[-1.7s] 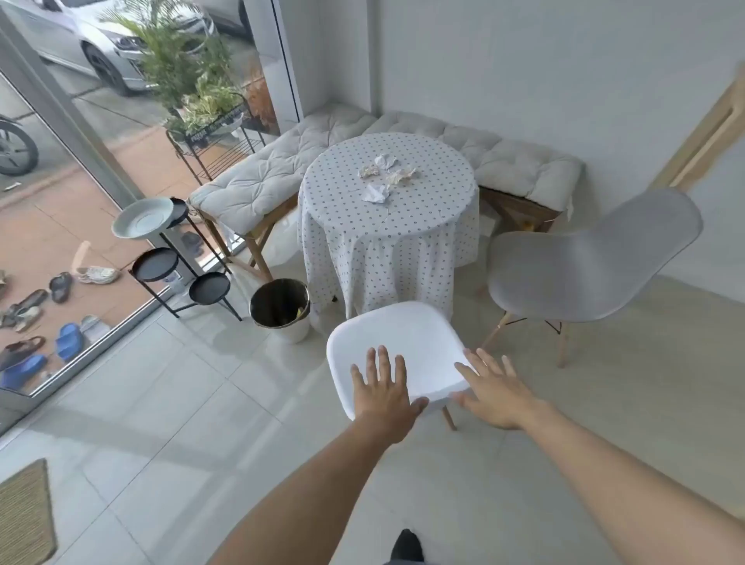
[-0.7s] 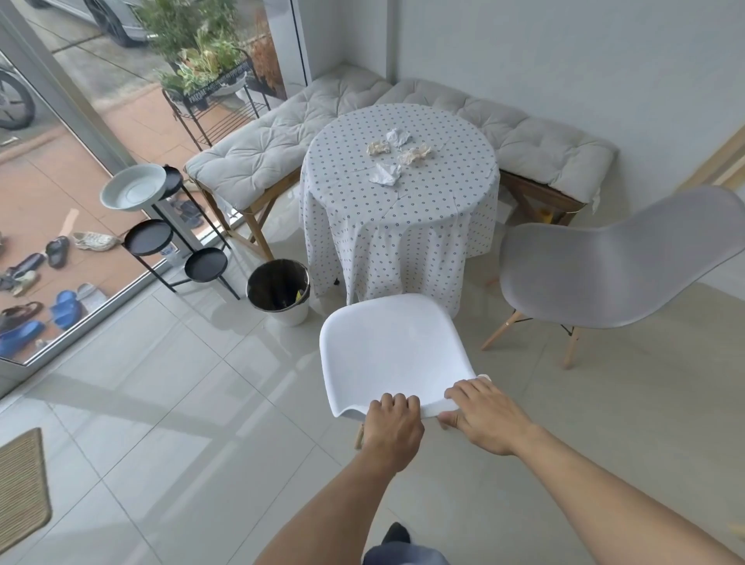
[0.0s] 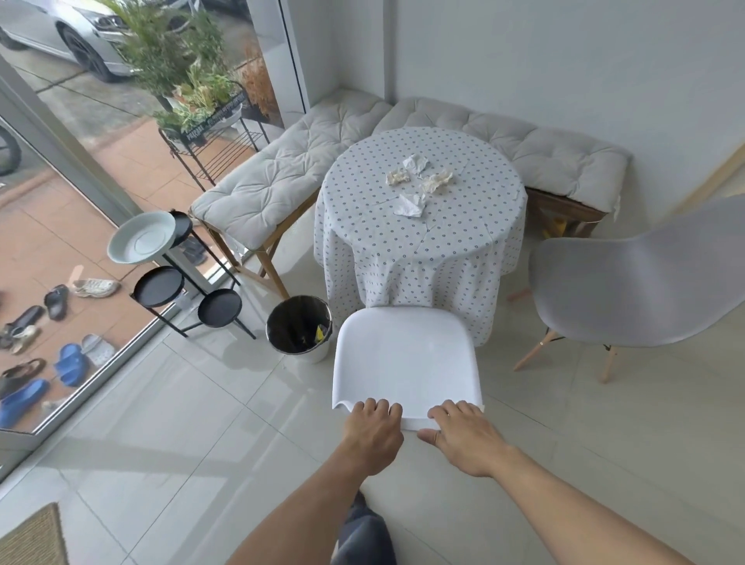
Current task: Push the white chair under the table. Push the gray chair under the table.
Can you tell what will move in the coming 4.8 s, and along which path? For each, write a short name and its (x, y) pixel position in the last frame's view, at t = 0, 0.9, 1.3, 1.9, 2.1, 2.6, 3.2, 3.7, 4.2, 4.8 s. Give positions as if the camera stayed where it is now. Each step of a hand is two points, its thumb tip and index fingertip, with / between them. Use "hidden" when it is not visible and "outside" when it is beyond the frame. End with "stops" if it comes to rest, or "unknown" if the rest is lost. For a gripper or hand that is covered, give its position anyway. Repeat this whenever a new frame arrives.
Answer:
white chair: (406, 367) (375, 304) (375, 297) (390, 307) stops
left hand: (387, 425)/(386, 419) (322, 316)/(325, 311) (323, 299)/(331, 295) (360, 299)/(361, 278) (394, 299)/(391, 271) (563, 332)/(548, 285) outside/(738, 311) outside/(740, 258) (733, 258)/(687, 233) outside/(709, 240)
right hand: (422, 429)/(432, 414) (350, 326)/(357, 321) (357, 306)/(361, 302) (398, 305)/(414, 293) (442, 310)/(464, 295) (632, 363)/(661, 343) outside outside outside outside

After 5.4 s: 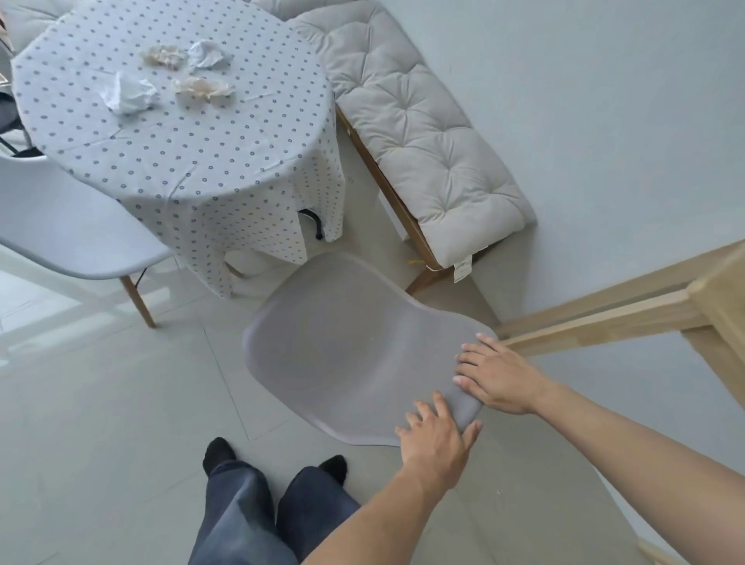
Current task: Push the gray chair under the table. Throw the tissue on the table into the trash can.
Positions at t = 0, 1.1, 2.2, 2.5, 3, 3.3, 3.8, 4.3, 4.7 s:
gray chair: (367, 355) (317, 296) (310, 241) (310, 237) (308, 243) stops
large crumpled white tissue: (129, 94) (129, 94) (129, 94) (129, 94) (129, 94) (129, 94) (129, 94) (140, 91) (134, 52)
long crumpled stained tissue: (204, 89) (204, 89) (204, 89) (204, 89) (204, 89) (204, 89) (204, 89) (202, 91) (198, 60)
left hand: (478, 422)/(432, 394) (379, 353)/(349, 352) (368, 256)/(343, 263) (366, 251)/(345, 253) (211, 168)/(206, 156) (105, 115)/(103, 93) (64, 82)/(62, 63) (117, 105)/(139, 86) (111, 50)/(116, 52)
right hand: (459, 377)/(464, 377) (383, 319)/(392, 323) (370, 246)/(383, 235) (375, 239)/(390, 223) (291, 185)/(317, 175) (188, 139)/(221, 129) (137, 92)/(163, 77) (177, 96)/(187, 87) (197, 56)/(193, 52)

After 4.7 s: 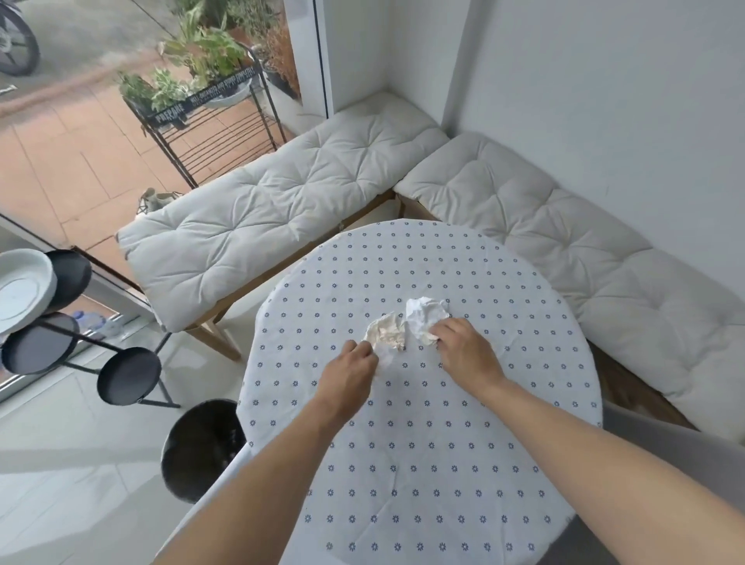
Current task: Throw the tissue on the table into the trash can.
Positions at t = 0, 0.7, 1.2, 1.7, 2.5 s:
large crumpled white tissue: (375, 362) (377, 348) (206, 378) (60, 433) (174, 459)
small crumpled stained tissue: (387, 332) (372, 356) hidden hidden hidden
small crumpled white tissue: (426, 315) (414, 314) (400, 320) (235, 339) (211, 460)
long crumpled stained tissue: (435, 337) (415, 326) (402, 329) (228, 349) (199, 470)
left hand: (353, 372)/(362, 376) (347, 357)/(357, 360) (179, 393)/(191, 396) (31, 457)/(40, 459) (164, 467)/(165, 454)
right hand: (448, 343)/(437, 337) (429, 329)/(422, 322) (404, 327)/(402, 320) (237, 341)/(221, 342) (211, 462)/(199, 452)

